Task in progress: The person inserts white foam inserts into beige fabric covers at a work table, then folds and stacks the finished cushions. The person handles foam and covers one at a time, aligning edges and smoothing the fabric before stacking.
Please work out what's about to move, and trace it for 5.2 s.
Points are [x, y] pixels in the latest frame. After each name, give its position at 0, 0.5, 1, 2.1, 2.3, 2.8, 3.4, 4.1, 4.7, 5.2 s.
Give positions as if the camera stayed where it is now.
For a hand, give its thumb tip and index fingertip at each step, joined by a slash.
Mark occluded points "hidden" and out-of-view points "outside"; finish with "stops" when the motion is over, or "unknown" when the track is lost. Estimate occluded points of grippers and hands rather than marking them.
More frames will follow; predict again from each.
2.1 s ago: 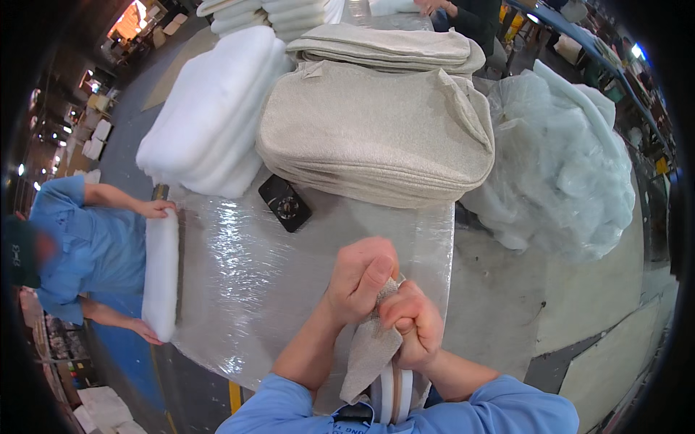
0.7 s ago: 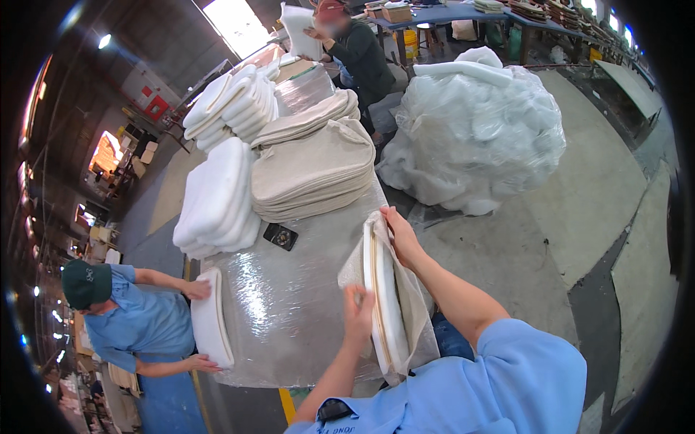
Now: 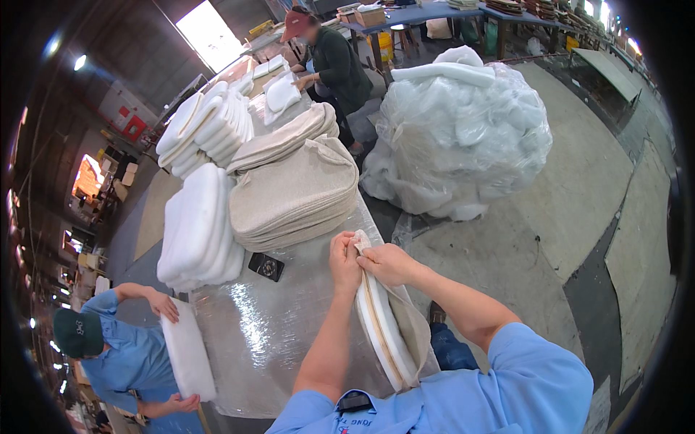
beige fabric-covered foam cushion: [387, 315] [381, 313] [399, 320] [386, 338] [380, 336] [403, 354] [398, 344] [420, 354] [412, 348] [415, 345]
left hand: [353, 239]/[357, 243] [344, 251]/[349, 254] [345, 350]/[354, 354] [333, 363]/[333, 362] [344, 357]/[341, 353] [396, 328]/[387, 331] [400, 311]/[397, 321] [403, 313]/[396, 319] [420, 295]/[409, 302] [422, 292]/[411, 298]
right hand: [359, 261]/[369, 266] [364, 218]/[356, 230] [428, 251]/[421, 252] [426, 268]/[418, 281] [412, 258]/[409, 272] [437, 271]/[429, 296] [435, 322]/[427, 325] [438, 318]/[427, 316] [431, 305]/[431, 311] [497, 286]/[503, 272]

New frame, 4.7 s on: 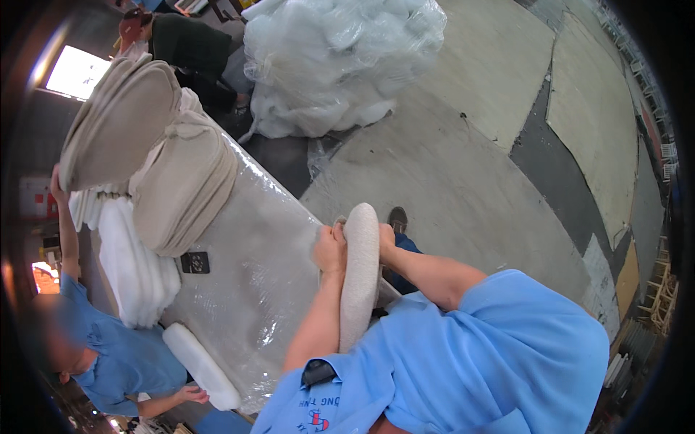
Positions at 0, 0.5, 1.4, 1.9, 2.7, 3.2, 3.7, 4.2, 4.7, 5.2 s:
beige fabric-covered foam cushion: [361, 277] [359, 274] [362, 266] [354, 260] [360, 251] [337, 259] [343, 313] [361, 300] [333, 298] [273, 292]
left hand: [340, 222]/[334, 232] [341, 218]/[334, 228] [321, 245]/[322, 253] [316, 240]/[318, 248] [324, 261]/[322, 269] [338, 327]/[353, 315] [329, 368]/[333, 363] [319, 337]/[337, 344] [270, 353]/[274, 338] [222, 366]/[217, 340]
right hand: [361, 225]/[366, 229] [415, 184]/[419, 165] [373, 219]/[361, 223] [357, 200]/[355, 212] [359, 231]/[362, 232] [298, 153]/[304, 173] [360, 256]/[365, 231] [351, 239]/[369, 233] [359, 232]/[370, 246] [325, 171]/[315, 190]

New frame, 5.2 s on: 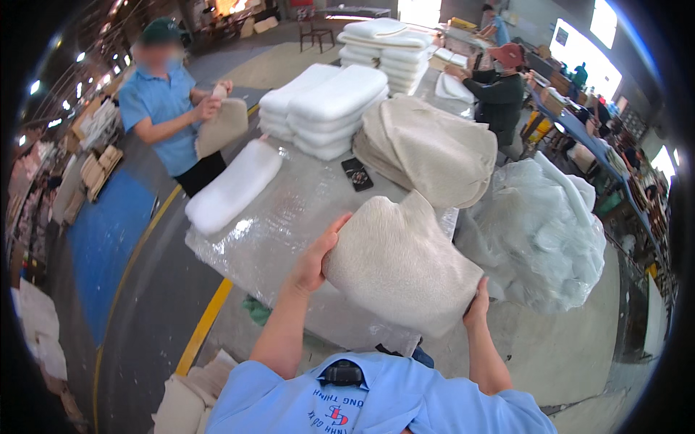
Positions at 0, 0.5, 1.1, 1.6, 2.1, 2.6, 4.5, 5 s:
beige fabric-covered foam cushion: [400, 264] [419, 279] [355, 282] [391, 278] [373, 279] [374, 277] [378, 288] [410, 285]
left hand: [332, 229]/[351, 220] [337, 232]/[360, 241] [320, 201]/[331, 203] [360, 186]/[369, 186] [344, 223]/[336, 218] [332, 212]/[334, 217] [289, 248]/[306, 256] [395, 309]/[390, 283]
right hand: [486, 274]/[467, 271] [502, 293]/[488, 296] [389, 330]/[382, 328] [384, 223]/[386, 206] [349, 212]/[345, 202] [349, 204]/[346, 207] [459, 294]/[438, 288] [453, 219]/[437, 217]

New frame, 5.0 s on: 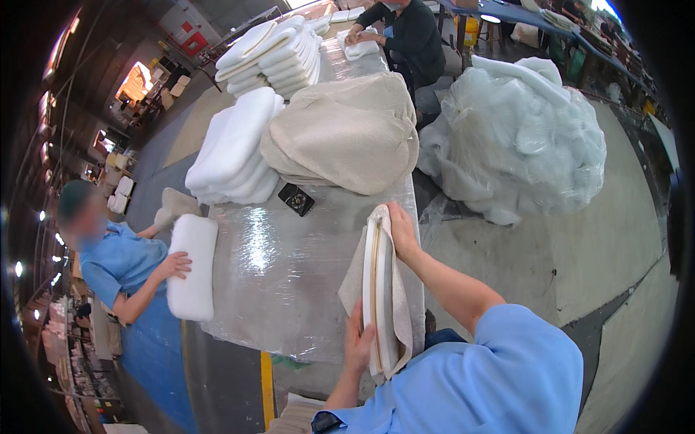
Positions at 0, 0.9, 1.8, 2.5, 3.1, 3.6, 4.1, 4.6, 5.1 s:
beige fabric-covered foam cushion: [378, 293] [387, 290] [380, 290] [397, 302] [370, 313] [395, 330] [397, 332] [402, 337] [400, 337]
left hand: [372, 325]/[358, 301] [372, 208]/[380, 209] [349, 230]/[358, 235] [323, 330]/[332, 329] [291, 349]/[309, 344] [333, 337]/[326, 336] [334, 339]/[342, 347] [377, 316]/[365, 305] [379, 297]/[372, 304]
right hand: [391, 202]/[377, 206] [373, 227]/[385, 234] [351, 204]/[348, 220] [441, 234]/[440, 243] [436, 235]/[425, 257] [413, 274]/[416, 263] [418, 285]/[426, 280] [412, 282]/[408, 278] [402, 287]/[406, 283]

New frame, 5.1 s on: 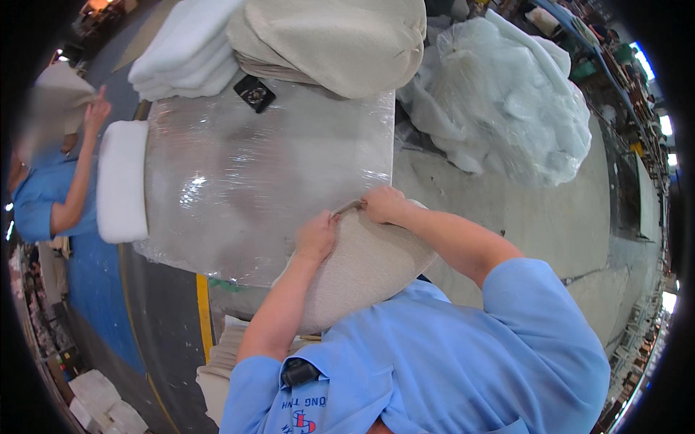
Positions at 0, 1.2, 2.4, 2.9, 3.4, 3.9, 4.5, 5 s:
beige fabric-covered foam cushion: [356, 266] [345, 256] [318, 217] [330, 210] [299, 236] [304, 243] stops
left hand: [339, 215]/[329, 222] [265, 262]/[282, 267] [286, 203]/[290, 188] [296, 202]/[288, 185] [232, 226]/[253, 206] [253, 230]/[230, 226] [293, 216]/[269, 198] [278, 205]/[255, 191]
right hand: [366, 208]/[369, 205] [403, 173]/[401, 182] [326, 208]/[312, 182] [329, 184]/[317, 186] [270, 223]/[256, 196] [266, 195]/[261, 166] [301, 203]/[308, 200] [310, 218]/[307, 217]

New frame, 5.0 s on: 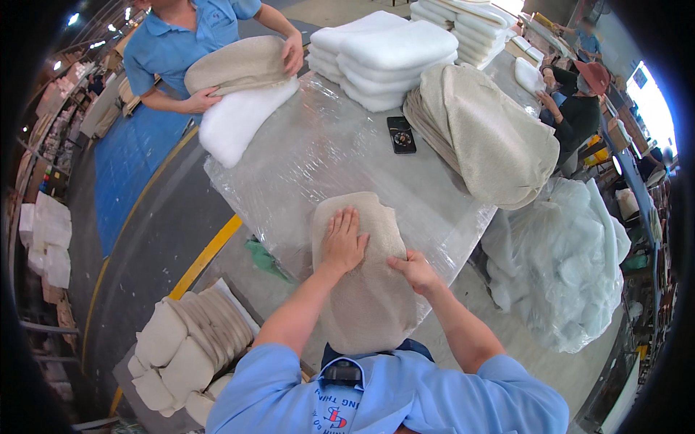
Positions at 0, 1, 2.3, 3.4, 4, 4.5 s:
left hand: [366, 233]/[355, 209] [387, 296]/[388, 290] [361, 219]/[364, 202] unknown
right hand: [386, 261]/[381, 259] [368, 284]/[362, 262] [372, 274]/[361, 252] [376, 275]/[371, 253] [387, 259]/[375, 251] [382, 261]/[377, 246]

